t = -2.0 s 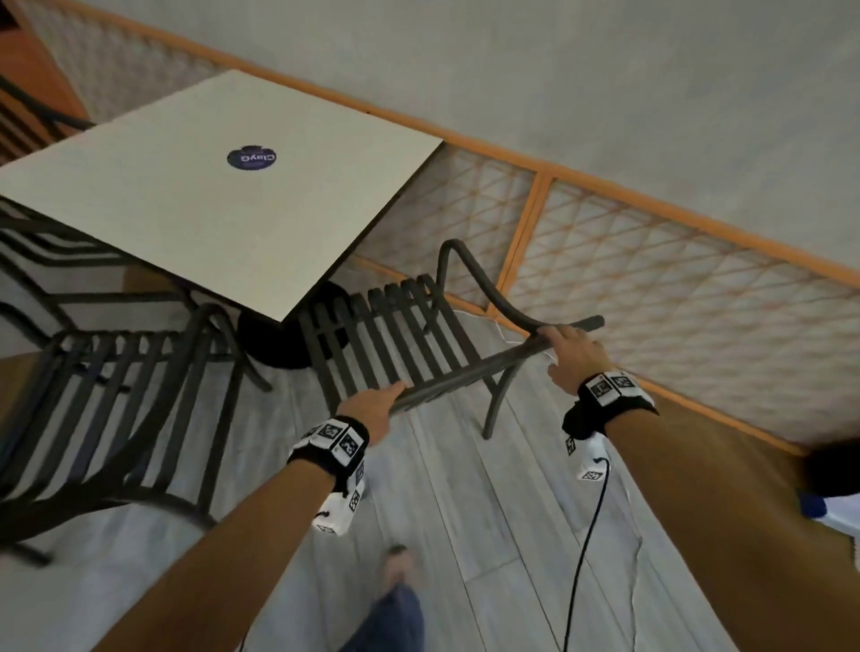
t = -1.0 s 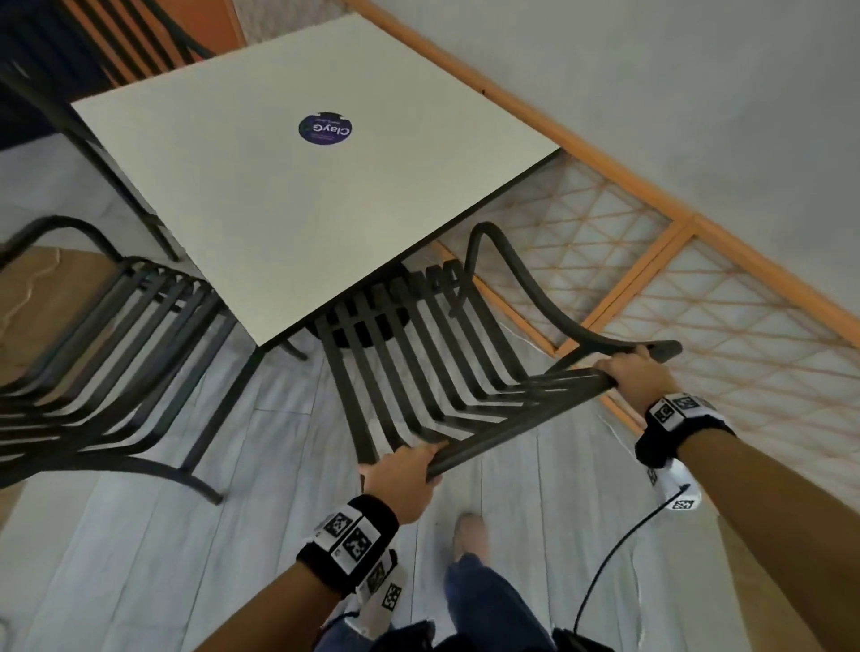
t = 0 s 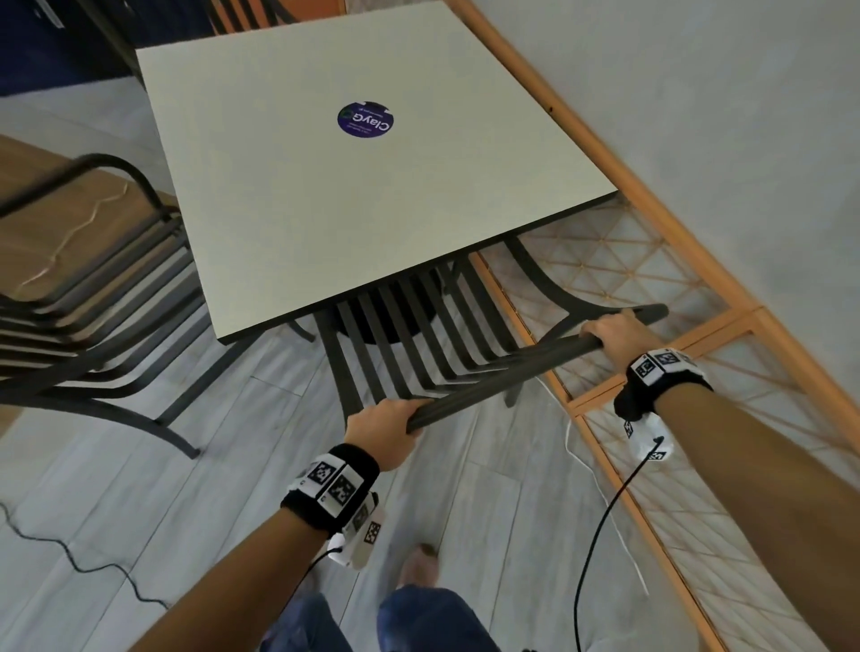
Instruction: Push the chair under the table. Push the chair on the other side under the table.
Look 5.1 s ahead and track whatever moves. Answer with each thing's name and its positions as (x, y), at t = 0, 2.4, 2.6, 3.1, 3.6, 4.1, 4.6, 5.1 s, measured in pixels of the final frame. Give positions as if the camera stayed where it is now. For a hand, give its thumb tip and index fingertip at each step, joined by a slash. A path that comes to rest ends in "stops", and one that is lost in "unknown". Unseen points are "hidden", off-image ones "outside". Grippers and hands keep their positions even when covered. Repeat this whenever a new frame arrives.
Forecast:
dark slatted armchair: (454, 343) (301, 344) stops
dark slatted armchair: (101, 316) (101, 316) (73, 307) (103, 316) (80, 316) (73, 321) (143, 292) (173, 281)

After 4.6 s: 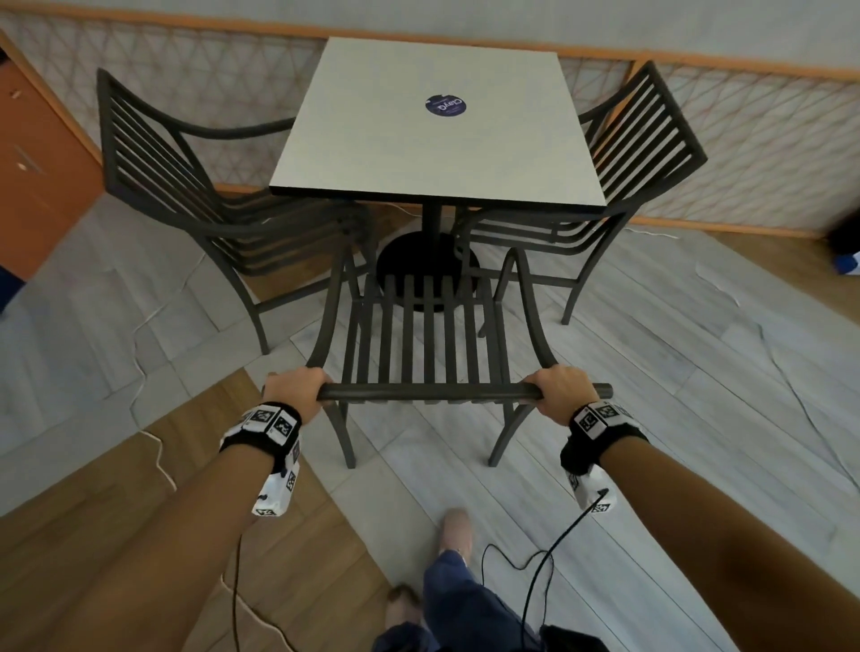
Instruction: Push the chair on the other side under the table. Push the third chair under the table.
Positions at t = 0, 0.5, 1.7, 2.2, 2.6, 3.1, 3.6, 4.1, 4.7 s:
dark slatted armchair: (427, 347) (426, 320) (309, 221) stops
dark slatted armchair: (231, 208) (231, 208) (231, 208) (231, 208) (231, 208) (231, 185) (231, 185) (242, 167) (279, 154)
left hand: (330, 397)/(331, 389) (330, 351)/(330, 349) unknown
right hand: (528, 393)/(524, 391) (516, 355)/(519, 355) unknown

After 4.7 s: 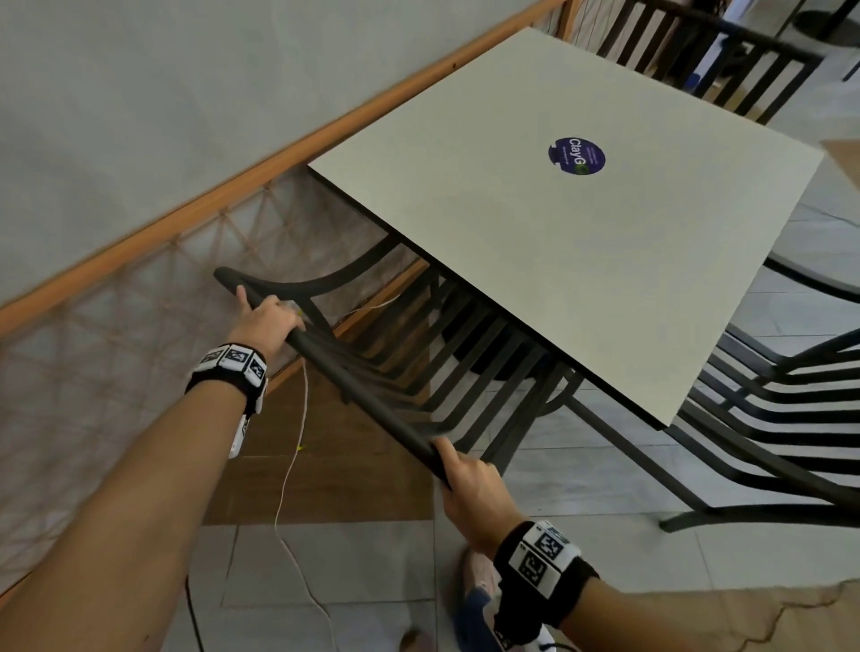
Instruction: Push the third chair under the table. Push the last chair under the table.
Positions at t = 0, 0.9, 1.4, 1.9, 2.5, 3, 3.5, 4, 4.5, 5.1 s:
dark slatted armchair: (779, 410) (779, 410) (779, 410) (779, 410) (779, 410) (779, 410) (779, 410) (814, 405) (768, 402) (743, 410)
dark slatted armchair: (410, 366) (405, 382) (403, 388) (401, 374) (436, 383) stops
left hand: (283, 335)/(303, 332) (359, 378)/(295, 335) (363, 379)/(293, 342) (365, 374)/(293, 334) (459, 481)/(428, 455) (778, 549)/(726, 501) outside (774, 419)/(727, 435) (726, 435)/(725, 448) (714, 445)/(713, 457)
right hand: (434, 474)/(427, 445) (512, 435)/(499, 406) (516, 426)/(511, 422) (526, 419)/(514, 415) (622, 505)/(586, 469) outside/(857, 519) outside outside/(848, 278) (844, 295)/(829, 284) (835, 303)/(822, 293)

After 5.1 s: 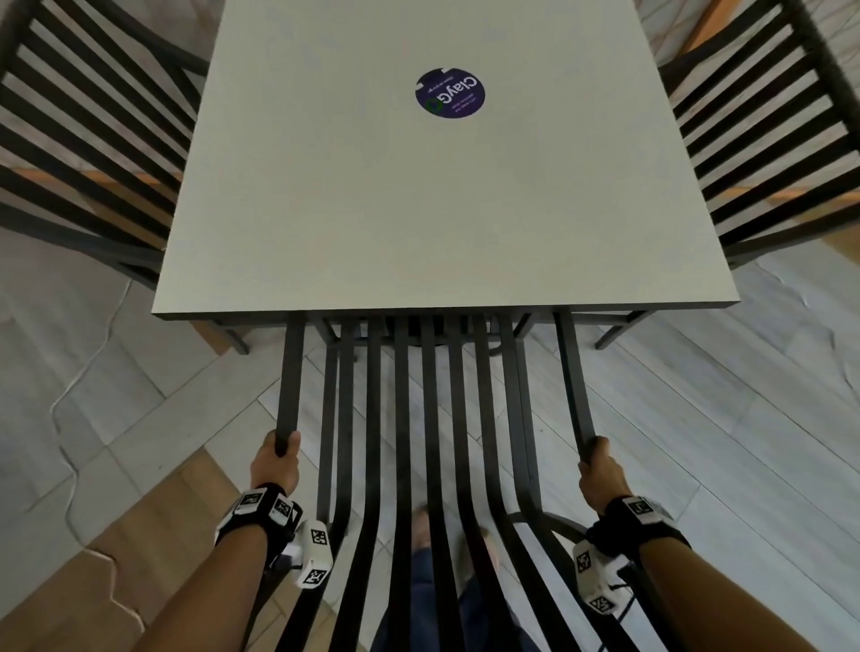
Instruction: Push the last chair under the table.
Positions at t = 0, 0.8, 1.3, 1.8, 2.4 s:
dark slatted armchair: (761, 151) (761, 151) (761, 151) (743, 168) (744, 171)
dark slatted armchair: (433, 484) (416, 416) stops
left hand: (298, 435)/(295, 447) (541, 401)/(526, 370) (856, 295)/(834, 258) (696, 272)/(691, 246) (696, 275)/(687, 258)
right hand: (585, 467)/(591, 451) (741, 390)/(745, 373) outside outside outside

